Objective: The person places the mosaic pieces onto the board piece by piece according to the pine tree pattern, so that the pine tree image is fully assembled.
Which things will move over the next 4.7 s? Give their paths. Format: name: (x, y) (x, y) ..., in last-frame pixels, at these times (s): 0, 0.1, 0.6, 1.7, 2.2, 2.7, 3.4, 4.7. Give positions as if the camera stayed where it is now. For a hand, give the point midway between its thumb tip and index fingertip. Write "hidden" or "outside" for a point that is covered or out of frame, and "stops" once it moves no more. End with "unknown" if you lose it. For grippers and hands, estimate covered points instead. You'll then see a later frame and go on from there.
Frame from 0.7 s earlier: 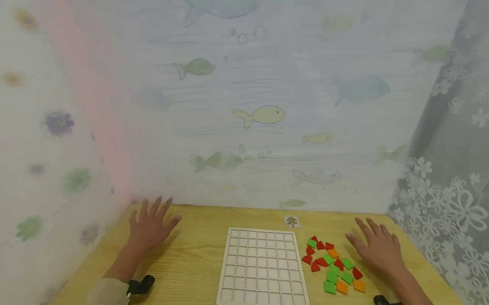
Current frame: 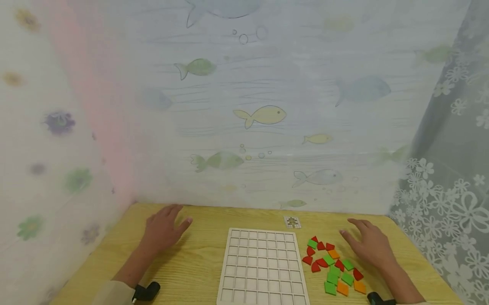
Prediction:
red triangle mosaic piece: (314, 239) (314, 239) (314, 239) (314, 239) (314, 239) (315, 239) (316, 239) (277, 234)
left hand: (185, 213) (188, 214) (204, 229) (227, 270) stops
right hand: (341, 225) (339, 225) (328, 224) (311, 236) (311, 239) (312, 239) (314, 240) (275, 230)

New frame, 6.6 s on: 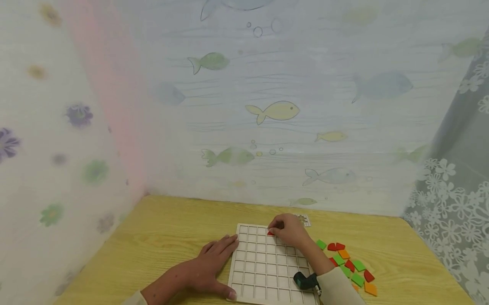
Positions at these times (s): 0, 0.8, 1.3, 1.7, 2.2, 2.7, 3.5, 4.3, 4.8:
right hand: (267, 229) (281, 227) (292, 233) (304, 235) (312, 240) (315, 248) (313, 250) (314, 250) (309, 244)

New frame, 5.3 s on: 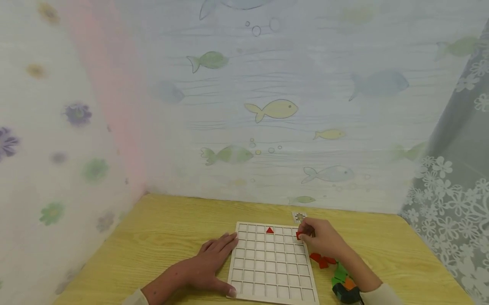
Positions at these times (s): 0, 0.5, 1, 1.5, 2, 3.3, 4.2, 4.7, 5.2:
red quarter-circle mosaic piece: (300, 236) (288, 234) (283, 240) stops
right hand: (296, 235) (284, 233) (280, 237) (278, 239) (278, 242) (284, 240) (309, 251) (319, 265) (320, 265)

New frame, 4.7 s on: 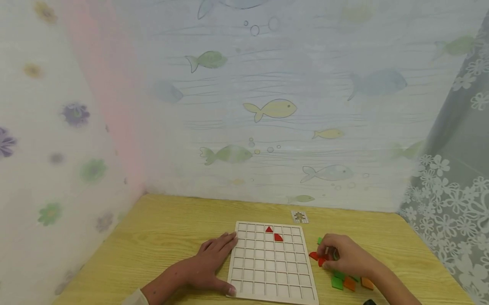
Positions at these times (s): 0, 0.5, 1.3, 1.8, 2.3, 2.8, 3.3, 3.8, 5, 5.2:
red quarter-circle mosaic piece: (322, 262) (321, 262) (323, 261) (319, 255) (304, 253) (290, 245) (273, 239) (263, 231) (260, 236) (260, 237)
right hand: (316, 260) (317, 260) (318, 262) (313, 256) (300, 253) (287, 244) (271, 236) (261, 230) (258, 235) (259, 235)

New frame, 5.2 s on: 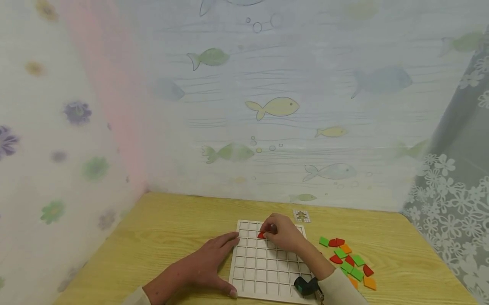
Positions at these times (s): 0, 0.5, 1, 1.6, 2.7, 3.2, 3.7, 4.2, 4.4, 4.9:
green square mosaic piece: (340, 253) (340, 253) (340, 253) (340, 253) (340, 253) (338, 251) (338, 251) (335, 251) (329, 247) (305, 238)
right hand: (261, 233) (272, 235) (288, 233) (314, 240) (336, 250) (334, 252) (335, 251) (333, 247) (326, 243) (303, 235)

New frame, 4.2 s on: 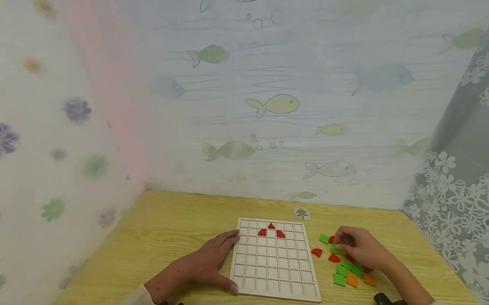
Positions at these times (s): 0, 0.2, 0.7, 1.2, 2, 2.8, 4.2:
green square mosaic piece: (335, 248) (329, 245) (305, 236) (285, 230) (273, 231) stops
right hand: (333, 244) (326, 240) (303, 232) (284, 228) (271, 229) (271, 230) (299, 234)

